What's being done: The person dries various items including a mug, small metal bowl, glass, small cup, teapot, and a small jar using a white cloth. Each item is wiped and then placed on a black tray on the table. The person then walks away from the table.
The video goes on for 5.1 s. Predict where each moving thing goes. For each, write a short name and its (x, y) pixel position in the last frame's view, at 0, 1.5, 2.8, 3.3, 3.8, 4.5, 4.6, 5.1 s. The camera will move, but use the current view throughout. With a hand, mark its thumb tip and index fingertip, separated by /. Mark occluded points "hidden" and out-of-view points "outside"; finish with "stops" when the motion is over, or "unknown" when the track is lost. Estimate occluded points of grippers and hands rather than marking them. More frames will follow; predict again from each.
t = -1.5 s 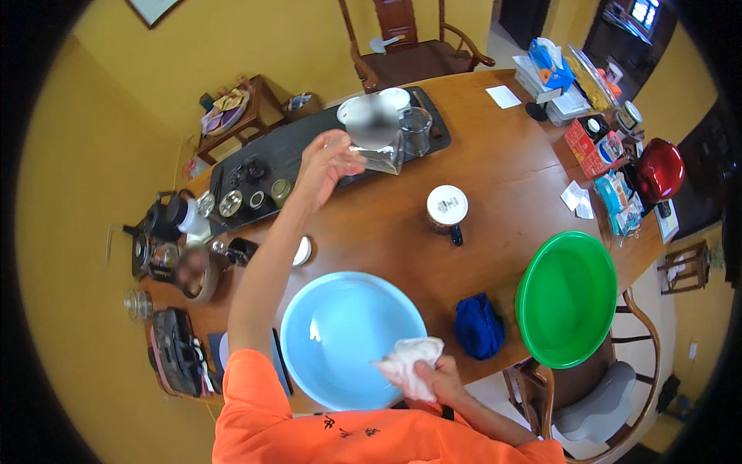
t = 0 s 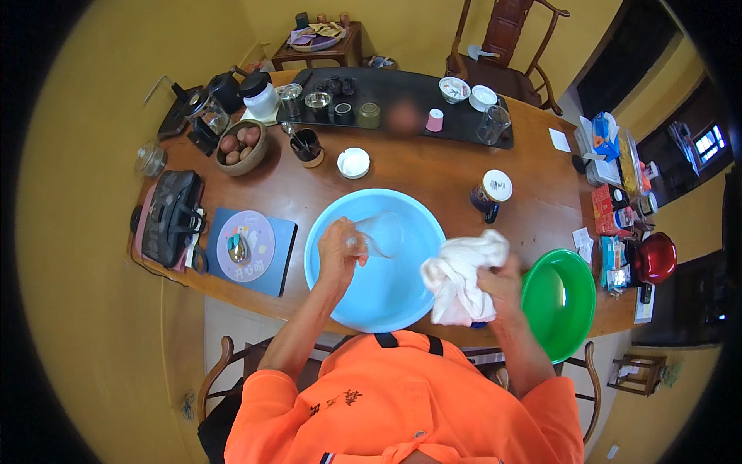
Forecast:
white cloth: (463, 278) (439, 239) (458, 270) (461, 266) (458, 270) (463, 271) (477, 266) (509, 225)
clear glass tumbler: (377, 237) (439, 256) (464, 118) stops
glass pitcher with blue handle: (493, 125) (493, 125) (493, 125) (493, 125) (493, 125) (506, 120) (508, 115) (466, 215)
left hand: (345, 219)/(355, 224) (417, 258)/(414, 227) (449, 112)/(468, 108) (446, 115)/(467, 107) (498, 127)/(506, 105) (506, 120)/(507, 94) (511, 105)/(502, 86) (465, 179)/(468, 191)
right hand: (468, 270)/(464, 248) (454, 241)/(436, 236) (465, 273)/(454, 261) (469, 270)/(455, 262) (466, 274)/(453, 265) (469, 277)/(461, 264) (481, 272)/(473, 257) (515, 234)/(508, 218)

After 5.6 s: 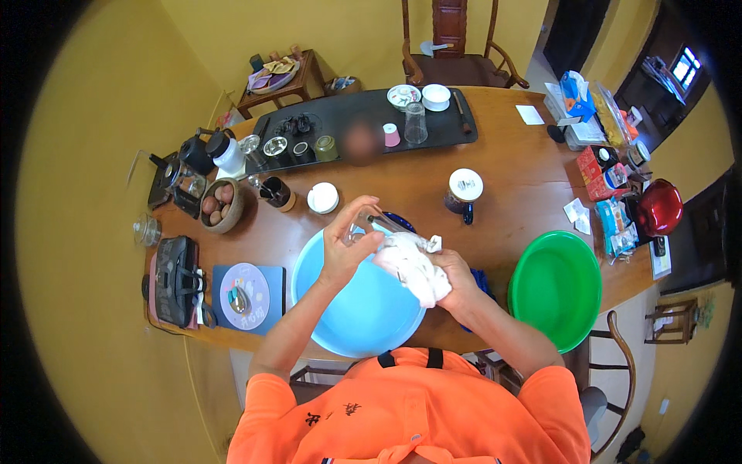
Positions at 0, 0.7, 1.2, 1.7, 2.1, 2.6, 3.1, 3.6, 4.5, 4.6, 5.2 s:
white cloth: (413, 264) (479, 289) (486, 271) (397, 273) (436, 261) (378, 285) (441, 241) (410, 293) (478, 281) (481, 286) (501, 301)
glass pitcher with blue handle: (377, 232) (372, 268) (388, 276) (374, 266) (369, 287) (396, 324) (370, 281) (381, 269) (426, 201) (431, 184) (448, 123)
left hand: (383, 234)/(375, 200) (325, 240)/(371, 222) (334, 257)/(373, 244) (339, 258)/(347, 241) (322, 275)/(349, 246) (367, 293)/(382, 249) (324, 268)/(346, 245) (356, 260)/(365, 238) (437, 213)/(438, 169) (442, 192)/(441, 149) (453, 123)/(454, 100)
right hand: (420, 248)/(409, 244) (509, 269)/(474, 258) (498, 289)/(503, 241) (405, 280)/(393, 257) (429, 265)/(435, 238) (387, 292)/(375, 270) (445, 235)/(436, 224) (419, 300)/(414, 281) (483, 285)/(481, 263) (486, 291)/(484, 269) (506, 308)/(502, 296)

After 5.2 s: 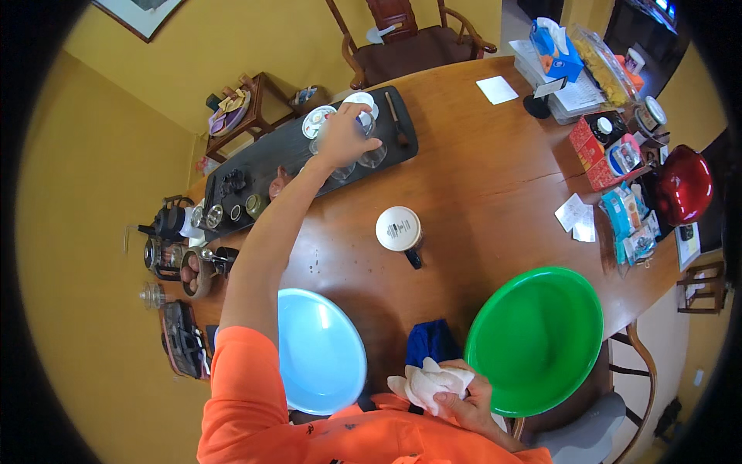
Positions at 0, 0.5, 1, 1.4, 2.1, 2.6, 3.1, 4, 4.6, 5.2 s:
white cloth: (430, 385) (434, 372) (432, 365) (432, 363) (413, 374) (381, 389) (398, 373) (315, 389) (299, 394) (238, 386)
small pink cup: (310, 176) (310, 176) (310, 176) (310, 176) (310, 176) (310, 176) (315, 233) (337, 366) (310, 366) (271, 356)
left hand: (374, 142)/(368, 111) (381, 146)/(375, 117) (383, 150)/(376, 118) (385, 151)/(377, 115) (239, 155)/(234, 148) (303, 176)/(300, 177) (318, 172)/(315, 176) (327, 342)/(338, 361) (301, 351)/(308, 368) (257, 340)/(271, 358)
right hand: (434, 396)/(436, 376) (438, 385)/(440, 362) (437, 375)/(439, 358) (435, 373)/(438, 356) (417, 382)/(417, 362) (388, 396)/(385, 376) (403, 382)/(406, 362) (340, 396)/(307, 388) (316, 404)/(286, 380) (239, 392)/(234, 372)

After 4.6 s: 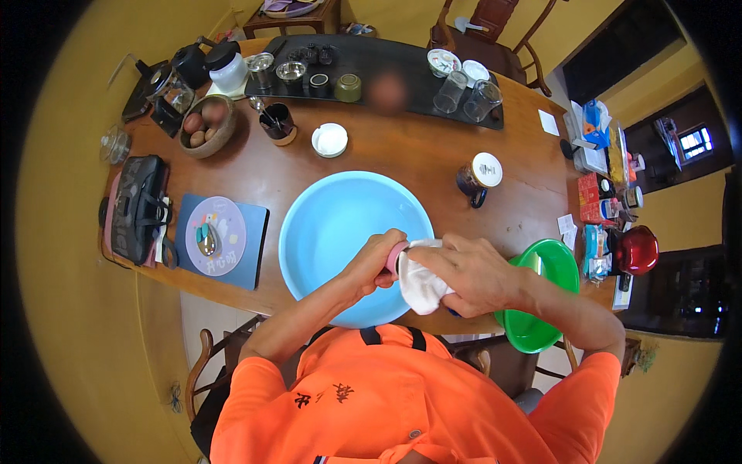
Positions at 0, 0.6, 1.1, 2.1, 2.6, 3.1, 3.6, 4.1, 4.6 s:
white cloth: (422, 278) (465, 232) (465, 211) (401, 269) (396, 248) (433, 226) (429, 261) (445, 273) (424, 269)
small pink cup: (397, 259) (354, 237) (346, 227) (367, 232) (377, 250) (385, 250) (389, 244) (387, 230) (388, 245)
left hand: (402, 238)/(403, 259) (345, 212)/(364, 236) (329, 202)/(348, 216) (361, 208)/(374, 235) (379, 229)/(390, 254) (387, 228)/(395, 258) (383, 224)/(391, 247) (392, 229)/(391, 210) (376, 225)/(397, 234)
right hand: (440, 291)/(416, 259) (504, 230)/(485, 209) (475, 165)/(463, 151) (396, 233)/(387, 218) (414, 271)/(392, 267) (421, 268)/(406, 260) (416, 255)/(398, 253) (420, 235)/(410, 259) (409, 262)/(404, 254)

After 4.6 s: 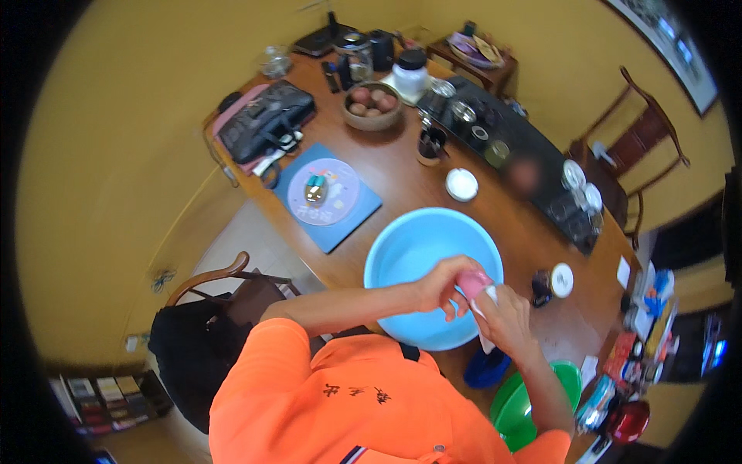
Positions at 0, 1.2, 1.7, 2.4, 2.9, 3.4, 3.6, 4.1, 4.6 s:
white cloth: (486, 319) (468, 323) (500, 348) (507, 366) (492, 371) (493, 374) (500, 368) stops
small pink cup: (474, 284) (470, 290) (453, 274) (468, 315) (508, 249) (550, 192) (542, 191) stops
left hand: (478, 263)/(484, 280) (482, 266)/(472, 284) (455, 258)/(461, 265) (467, 282)/(488, 310) (513, 252)/(516, 243) (539, 194)/(553, 184) (533, 189)/(545, 184) (526, 190)/(539, 187) (532, 196)/(548, 189)
right hand: (478, 307)/(480, 298) (464, 314)/(467, 301) (517, 314)/(505, 328) (524, 344)/(509, 359) (509, 351)/(493, 360) (499, 365)/(495, 345) (506, 362)/(502, 343) (508, 357)/(502, 339) (508, 354)/(500, 338)

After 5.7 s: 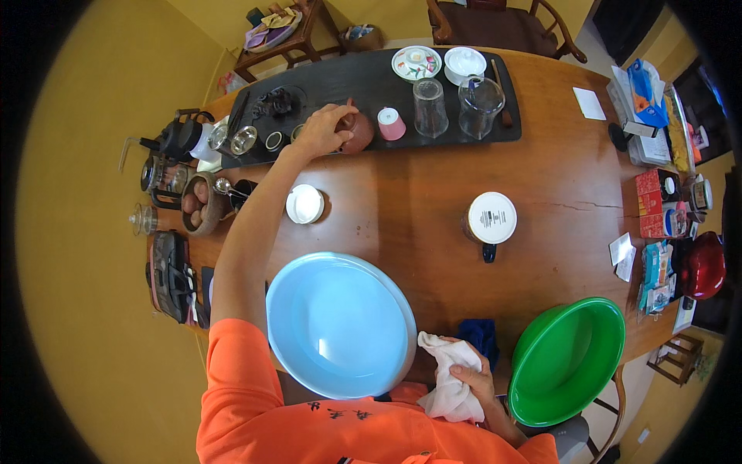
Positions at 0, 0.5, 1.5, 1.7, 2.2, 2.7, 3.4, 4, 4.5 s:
white cloth: (451, 377) (449, 374) (448, 377) (450, 376) (446, 373) (443, 371) (388, 332) (455, 329) (421, 364)
brown clay teapot: (354, 131) (354, 131) (354, 131) (354, 131) (354, 131) (348, 134) (397, 223) (424, 299) (414, 325)
brown clay teapot lid: (347, 123) (339, 117) (387, 212) stops
left hand: (349, 135)/(354, 112) (340, 122)/(342, 113) (379, 213)/(385, 207) (381, 215)/(388, 204) (364, 144)/(335, 138) (350, 148)/(340, 162) (380, 263)/(360, 255) (389, 330)/(369, 311) (393, 329)/(393, 278)
right hand: (449, 370)/(443, 341) (448, 367)/(443, 339) (445, 370)/(439, 342) (448, 368)/(443, 341) (443, 366)/(438, 340) (441, 361)/(436, 335) (395, 339)/(380, 312) (486, 319)/(478, 263) (450, 331)/(432, 282)

